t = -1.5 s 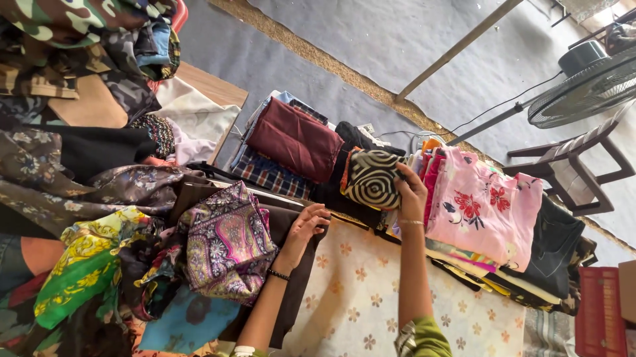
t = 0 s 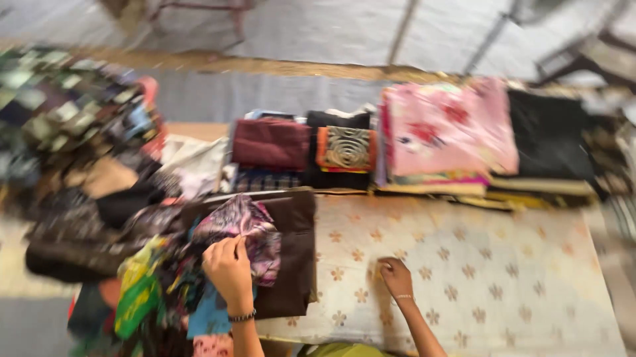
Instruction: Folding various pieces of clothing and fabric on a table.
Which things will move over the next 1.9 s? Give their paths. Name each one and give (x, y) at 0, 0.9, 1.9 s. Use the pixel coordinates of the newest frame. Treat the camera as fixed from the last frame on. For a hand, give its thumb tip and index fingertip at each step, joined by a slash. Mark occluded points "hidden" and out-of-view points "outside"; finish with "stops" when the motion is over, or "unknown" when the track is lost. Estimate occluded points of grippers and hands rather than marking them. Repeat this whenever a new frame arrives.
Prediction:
purple paisley cloth: (243, 233) (428, 258) (427, 283)
left hand: (244, 239)/(241, 238) (393, 301)/(390, 290) (358, 264)/(338, 261)
right hand: (383, 266)/(380, 258) (520, 306)/(518, 301) (526, 272)/(531, 262)

